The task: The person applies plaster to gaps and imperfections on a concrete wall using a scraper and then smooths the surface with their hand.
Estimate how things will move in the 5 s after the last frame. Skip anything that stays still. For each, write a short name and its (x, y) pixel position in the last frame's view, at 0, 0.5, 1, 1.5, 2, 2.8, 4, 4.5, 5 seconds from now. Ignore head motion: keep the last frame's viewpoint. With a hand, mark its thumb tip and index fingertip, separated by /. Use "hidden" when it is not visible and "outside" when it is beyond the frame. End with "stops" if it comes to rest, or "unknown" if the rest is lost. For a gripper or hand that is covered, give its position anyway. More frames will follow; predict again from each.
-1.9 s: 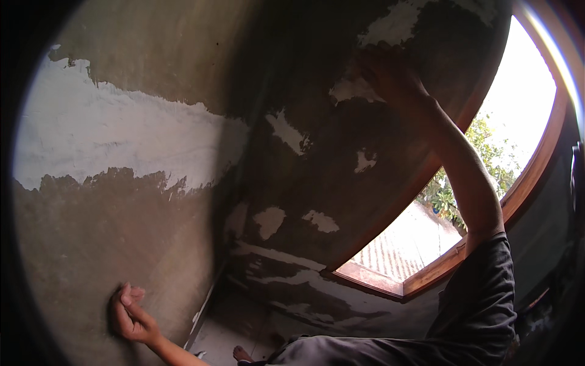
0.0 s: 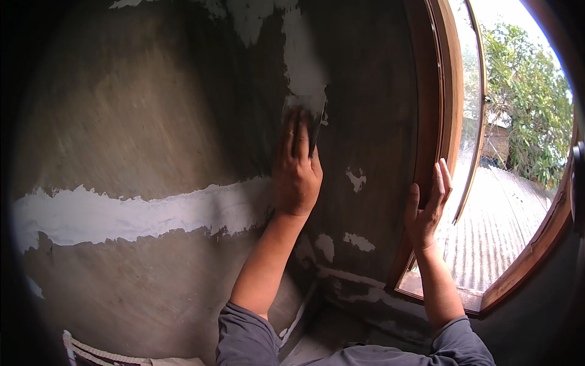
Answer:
flat metal plaster scraper: (304, 113) (317, 92) (312, 68) (302, 54) (264, 36) (251, 39) (297, 103) (279, 85) (291, 104)
left hand: (311, 142)/(302, 113) (316, 122)/(321, 94) (310, 91)/(312, 67) (301, 72)/(304, 51) (272, 60)/(270, 43) (266, 57)/(260, 40) (296, 125)/(298, 101) (288, 109)/(286, 85) (300, 131)/(297, 107)

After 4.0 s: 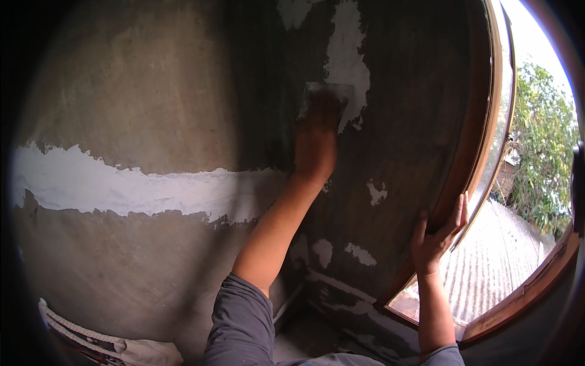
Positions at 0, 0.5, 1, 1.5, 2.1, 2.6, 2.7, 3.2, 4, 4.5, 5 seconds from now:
flat metal plaster scraper: (329, 99) (313, 76) (322, 99) (340, 150) (328, 147) (337, 156) (330, 147) (330, 124) (357, 130) (353, 103) (338, 60)
left hand: (323, 122)/(330, 97) (317, 103)/(320, 78) (325, 129)/(327, 104) (338, 175)/(345, 148) (333, 173)/(334, 149) (335, 173)/(337, 152) (332, 169)/(335, 146) (335, 151)/(336, 128) (362, 155)/(362, 132) (356, 125)/(357, 101) (348, 80)/(348, 60)

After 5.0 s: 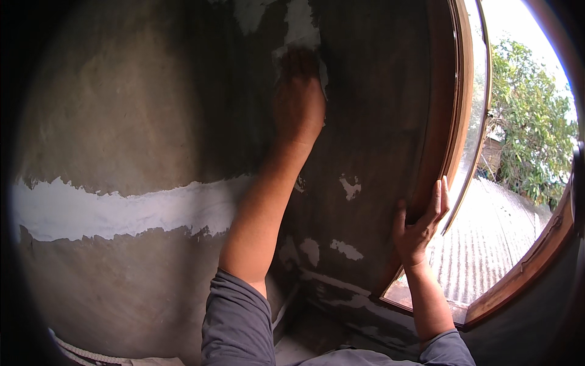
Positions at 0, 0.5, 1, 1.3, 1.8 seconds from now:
flat metal plaster scraper: (296, 59) (284, 30) (300, 183) (319, 263) (347, 300)
left hand: (308, 78)/(306, 57) (290, 39)/(295, 22) (305, 200)/(302, 198) (318, 265)/(317, 258) (326, 217)/(302, 192)
right hand: (407, 201)/(441, 180) (407, 203)/(441, 181) (404, 202)/(435, 179) (337, 290)/(334, 259) (356, 309)/(357, 306)

